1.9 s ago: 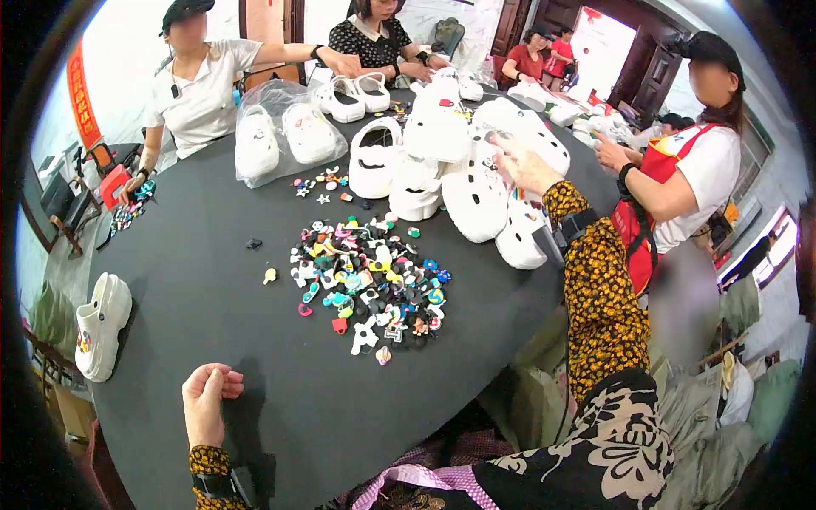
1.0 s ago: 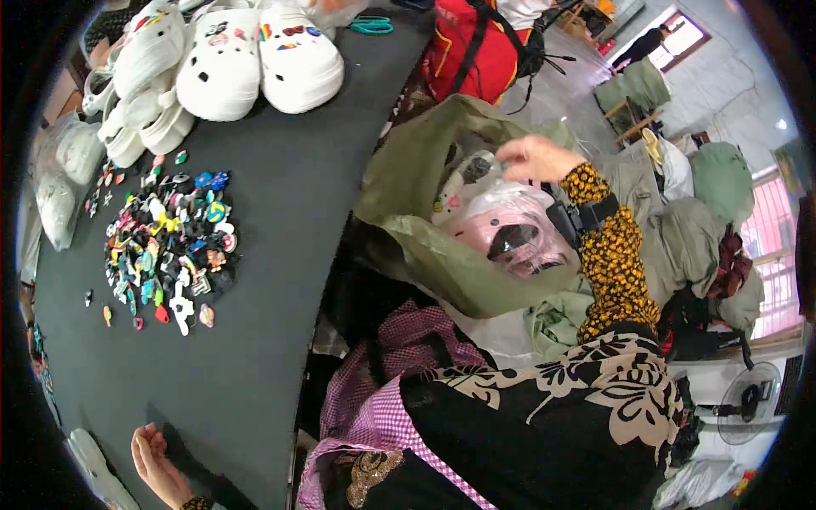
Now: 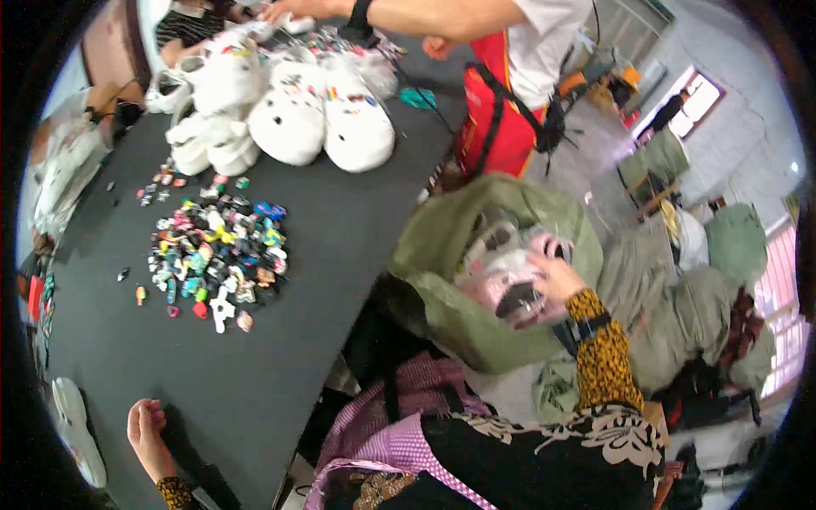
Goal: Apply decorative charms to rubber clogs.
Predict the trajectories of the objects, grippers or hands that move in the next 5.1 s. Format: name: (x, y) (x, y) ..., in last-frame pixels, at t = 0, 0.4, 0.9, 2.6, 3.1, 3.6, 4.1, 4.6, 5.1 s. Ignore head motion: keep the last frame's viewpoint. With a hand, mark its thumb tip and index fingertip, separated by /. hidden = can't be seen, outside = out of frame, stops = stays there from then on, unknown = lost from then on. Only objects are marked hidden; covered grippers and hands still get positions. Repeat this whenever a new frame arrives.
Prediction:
pink clog with blue bar charm: (507, 288) (525, 257) (507, 71) (145, 312) (160, 310) (153, 315) (147, 319) (133, 337) (134, 364)
pink clog with blue bow charm: hidden (529, 300) (485, 179) (188, 380) (203, 379) (200, 383) (189, 398) (187, 404) (199, 415)
clear plastic bag: (510, 283) (530, 270) (503, 121) (169, 336) (185, 330) (178, 335) (169, 363) (171, 384) (166, 412)
left hand: (137, 406)/(146, 402) (137, 423)/(146, 422) (136, 424)/(146, 425) (141, 435)/(130, 411) (197, 483)/(130, 434) (195, 477)/(153, 438) (173, 475)/(143, 441) (172, 497)/(139, 469) (142, 480)/(119, 453)
right hand: (537, 282)/(531, 255) (593, 241)/(589, 216) (636, 94)/(623, 79) (224, 317)/(208, 303) (274, 230)/(255, 220) (267, 328)/(272, 310) (258, 380)/(206, 350) (256, 350)/(243, 328) (239, 338)/(197, 354)

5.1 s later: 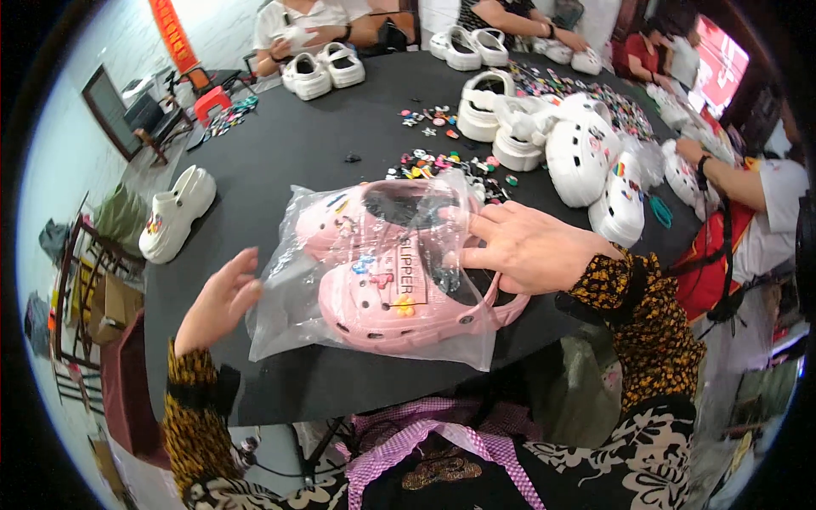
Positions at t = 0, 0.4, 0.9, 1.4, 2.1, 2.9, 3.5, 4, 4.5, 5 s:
pink clog with blue bar charm: (376, 217) (372, 229) (413, 197) (561, 130) (615, 169) (608, 125) (512, 147) (410, 192) (397, 246) (410, 253)
pink clog with blue bow charm: (408, 296) (413, 300) (444, 295) (500, 266) (555, 280) (500, 174) (411, 189) (311, 211) (317, 215) (331, 200)
clear plastic bag: (372, 270) (364, 285) (386, 249) (470, 218) (328, 198) (360, 222) (366, 263) stops
left hand: (258, 288)/(254, 252) (301, 233)/(292, 218) (283, 195)/(283, 203) (319, 219)/(331, 223) (254, 172)/(267, 182) (345, 272)/(350, 221) (344, 255)/(343, 205) (302, 255)/(295, 218) (285, 232)/(287, 202) (342, 261)/(340, 232)
right hand: (501, 275)/(462, 259) (488, 280)/(457, 265) (533, 263)/(531, 250) (640, 227)/(654, 210) (690, 262)/(698, 249) (631, 146)/(627, 139) (487, 153)/(492, 147) (335, 320)/(326, 279) (350, 374)/(351, 355) (505, 224)/(501, 204)

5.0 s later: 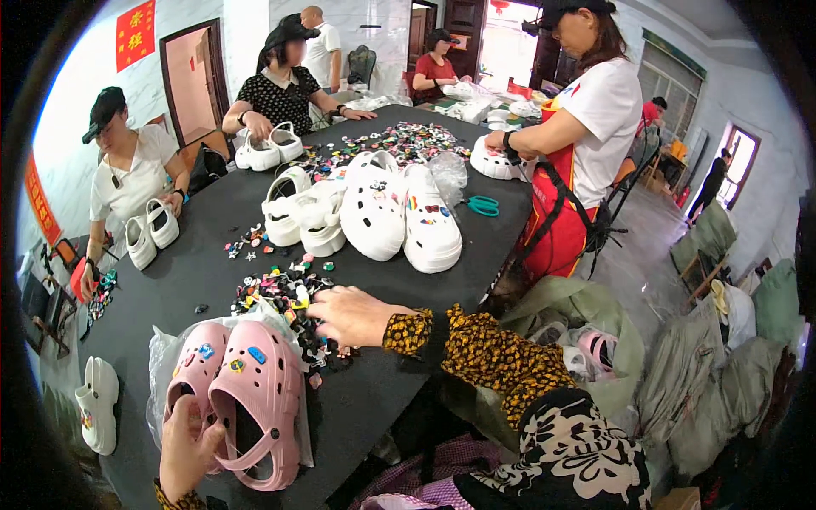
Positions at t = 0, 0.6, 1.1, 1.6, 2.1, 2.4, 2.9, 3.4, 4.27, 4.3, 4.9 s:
pink clog with blue bar charm: (258, 398) (252, 397) (241, 404) (239, 414) (244, 414) (240, 416) (242, 417) (242, 418) (242, 419) (242, 420) (235, 428)
pink and white charm: hidden hidden hidden hidden hidden (324, 346) (324, 346) (321, 325) (305, 347) (304, 348) (268, 395)
left hand: (213, 426)/(202, 405) (210, 408)/(210, 397) (197, 406)/(202, 389) (212, 440)/(210, 425) (238, 424)/(227, 436) (237, 426)/(235, 432) (238, 429)/(238, 430) (237, 428)/(237, 431) (238, 429)/(237, 430) (238, 430)/(237, 431) (241, 449)/(239, 437)
right hand: (321, 335)/(311, 319) (337, 328)/(327, 314) (329, 317)/(322, 307) (341, 315)/(330, 305) (316, 333)/(310, 328) (316, 327)/(313, 324) (313, 335)/(307, 331) (320, 317)/(318, 315) (319, 347)/(309, 347) (318, 349)/(309, 348) (262, 423)/(251, 424)

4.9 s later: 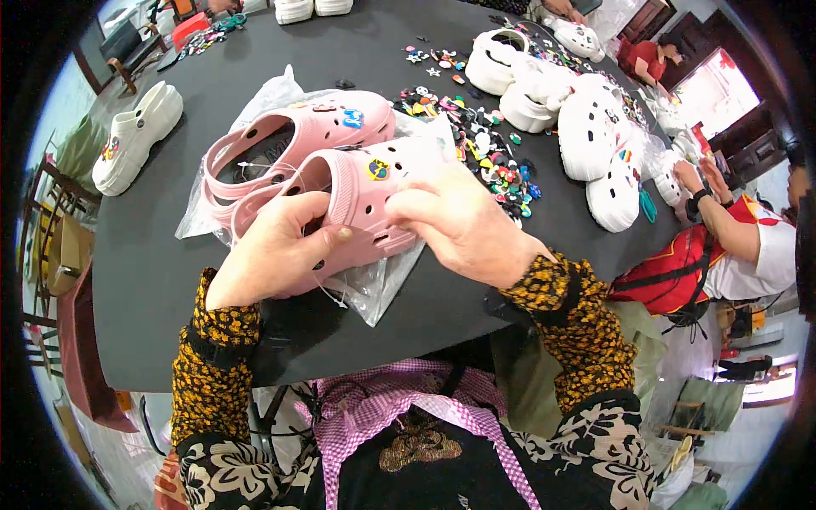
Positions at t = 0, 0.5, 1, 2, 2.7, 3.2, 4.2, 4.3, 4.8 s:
pink clog with blue bar charm: (351, 204) (353, 210) (356, 199) (357, 182) (347, 185) (354, 183) (382, 167) (400, 157) (434, 142)
pink and white charm: (451, 189) (370, 213) hidden hidden (382, 181) (389, 179) (480, 169) hidden hidden
left hand: (343, 236)/(344, 219) (340, 242)/(340, 228) (343, 222)/(344, 208) (357, 213)/(360, 196) (346, 206)/(340, 198) (350, 200)/(347, 189) (372, 173)/(378, 158) (385, 175)/(388, 155) (418, 173)/(414, 154)
right hand: (411, 218)/(400, 211) (387, 225)/(387, 210) (385, 229)/(379, 204) (392, 244)/(390, 205) (392, 240)/(380, 193) (671, 124)/(675, 97) unknown

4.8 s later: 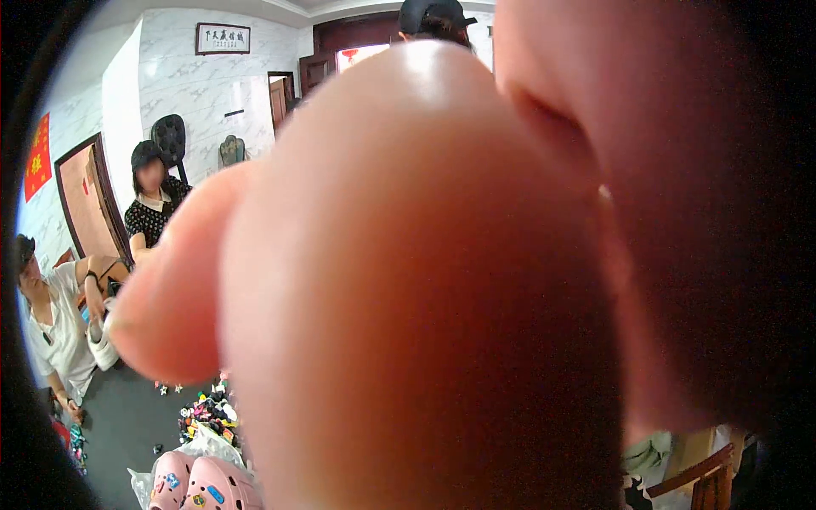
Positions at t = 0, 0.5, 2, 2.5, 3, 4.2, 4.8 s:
pink clog with blue bar charm: (219, 488) (213, 494) outside stops
right hand: (170, 448)/(101, 101) (91, 258)/(115, 54) (405, 333)/(374, 257) (580, 447)/(592, 361) unknown

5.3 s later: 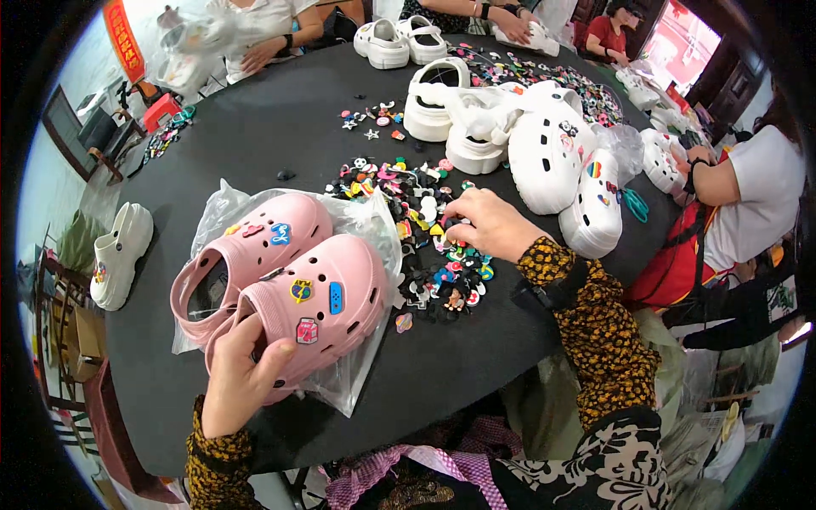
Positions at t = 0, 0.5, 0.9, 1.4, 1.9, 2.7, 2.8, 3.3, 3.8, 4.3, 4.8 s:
pink clog with blue bar charm: (310, 312) (300, 332) (293, 338) (272, 336) (277, 340) (282, 343) (280, 342) (281, 341) (277, 348) (271, 359) (271, 359)
pink clog with blue bow charm: (255, 252) (255, 252) (255, 252) (255, 252) (255, 252) (255, 252) (255, 252) (255, 252) (255, 252) (255, 252) (224, 290)
pink and white charm: (307, 331) (297, 351) (286, 356) (266, 350) (272, 354) (278, 357) (276, 356) (277, 357) (279, 365) (277, 374) (277, 374)
round red and white charm: (472, 298) (472, 298) (472, 298) (472, 298) (472, 298) (472, 298) (472, 298) (472, 298) (445, 298) (376, 275) (352, 297)
left hand: (289, 343)/(279, 325) (277, 353)/(268, 348) (270, 356)/(263, 349) (251, 348)/(235, 355) (255, 353)/(247, 354) (262, 360)/(259, 348) (261, 360)/(259, 347) (262, 358)/(258, 349) (258, 370)/(256, 356) (171, 317)/(179, 317) (213, 299)/(222, 305)
right hand: (454, 227)/(452, 216) (468, 217)/(468, 212) (470, 211)/(464, 207) (405, 253)/(400, 229) (437, 234)/(433, 225) (447, 308)/(436, 276) (450, 267)/(443, 240) (458, 301)/(457, 293) (447, 306)/(446, 299) (387, 286)/(386, 276) (358, 308)/(362, 296)

